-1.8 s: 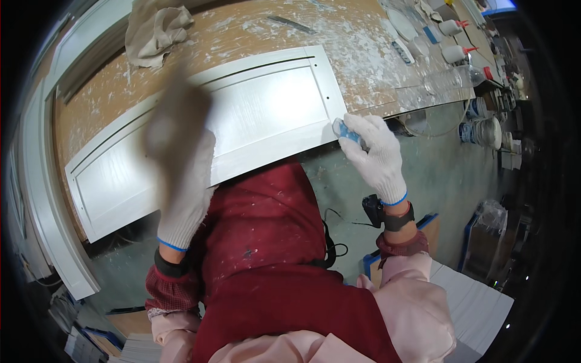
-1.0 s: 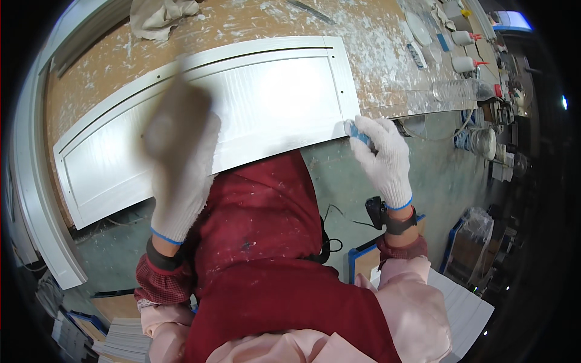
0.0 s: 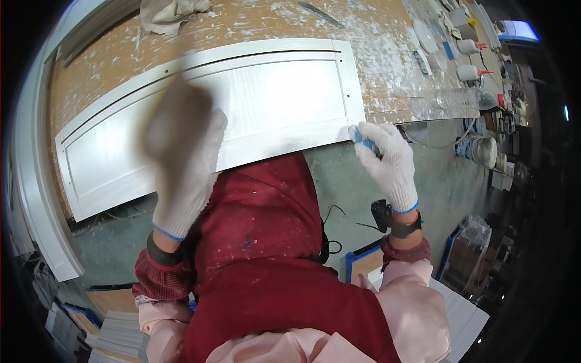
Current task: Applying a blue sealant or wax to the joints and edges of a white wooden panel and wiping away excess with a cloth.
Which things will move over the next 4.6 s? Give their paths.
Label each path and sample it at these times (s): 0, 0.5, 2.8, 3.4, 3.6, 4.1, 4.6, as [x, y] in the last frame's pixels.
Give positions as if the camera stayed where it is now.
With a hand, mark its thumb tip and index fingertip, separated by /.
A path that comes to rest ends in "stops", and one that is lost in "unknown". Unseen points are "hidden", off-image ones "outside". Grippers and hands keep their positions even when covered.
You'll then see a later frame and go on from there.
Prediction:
white wooden panel: [218, 113] [230, 110] [220, 80] [213, 88] stops
blue wax stick: [362, 139] [361, 159] [126, 115] [128, 120] [130, 124] [129, 142] [130, 146]
left hand: [216, 152]/[212, 110] [204, 168]/[211, 121] [252, 167]/[246, 139] [247, 172]/[235, 134] [251, 172]/[240, 133] [246, 172]/[245, 142] [241, 174]/[247, 148]
right hand: [361, 146]/[361, 127] [358, 164]/[357, 149] [127, 129]/[125, 101] [129, 136]/[128, 106] [132, 139]/[130, 111] [131, 156]/[126, 128] [133, 160]/[128, 132]

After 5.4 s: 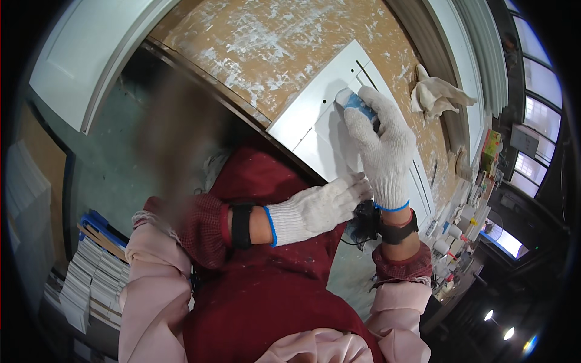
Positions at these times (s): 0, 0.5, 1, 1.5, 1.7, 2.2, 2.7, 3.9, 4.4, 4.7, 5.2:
blue wax stick: [356, 104] [349, 114] [337, 131] [328, 137] [329, 134] [332, 132] [319, 148] [319, 149] [334, 132] [330, 135] [302, 141]
left hand: [342, 212]/[363, 193] [343, 211]/[363, 193] [340, 215]/[360, 206] [345, 215]/[355, 203] [341, 218]/[352, 208] [340, 216]/[350, 208] [345, 212]/[355, 205] [343, 213]/[352, 205] [341, 218]/[352, 207] [340, 218]/[353, 204] [338, 213]/[347, 209]
right hand: [349, 114]/[363, 93] [342, 125]/[353, 103] [333, 144]/[344, 117] [316, 153]/[331, 127] [314, 144]/[330, 122] [317, 144]/[332, 127] [307, 158]/[323, 135] [311, 153]/[325, 135] [318, 143]/[333, 134] [319, 145]/[331, 130] [296, 164]/[304, 124]

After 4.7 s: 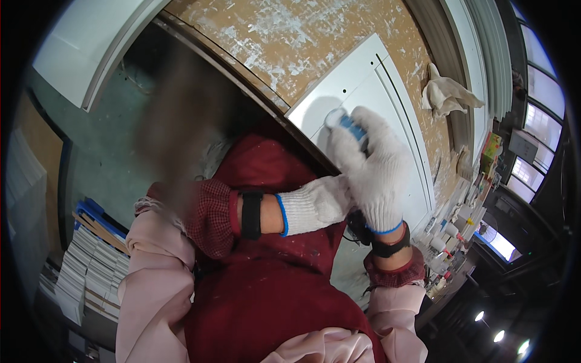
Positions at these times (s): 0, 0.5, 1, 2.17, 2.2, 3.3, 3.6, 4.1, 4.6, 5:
white wooden panel: [392, 152] [392, 152] [394, 154] [386, 153] [386, 153] [399, 169] [403, 173] [397, 176] stops
blue wax stick: [347, 125] [320, 130] [311, 122] [355, 193] [356, 194] [371, 211] [363, 217] [361, 136] [363, 123] [359, 127]
left hand: [347, 210]/[360, 197] [344, 205]/[353, 201] [354, 207]/[369, 188] [282, 171]/[285, 156] [281, 163]/[282, 149] [334, 110]/[312, 47] [300, 111]/[270, 99] [290, 150]/[278, 163] [310, 143]/[306, 148] [309, 140]/[304, 151]
right hand: [336, 134]/[347, 120] [313, 152]/[323, 112] [303, 142]/[309, 107] [360, 206]/[357, 178] [360, 207]/[358, 178] [370, 220]/[374, 199] [362, 224]/[365, 201] [359, 140]/[359, 121] [357, 122]/[360, 109] [355, 129]/[358, 114]

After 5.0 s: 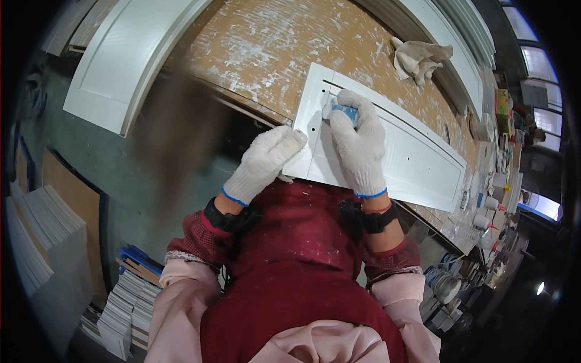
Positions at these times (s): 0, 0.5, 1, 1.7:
blue wax stick: [341, 113] [338, 124] [335, 133] [333, 156]
right hand: [337, 115]/[339, 104] [333, 124]/[335, 110] [329, 135]/[330, 119] [327, 158]/[329, 140]

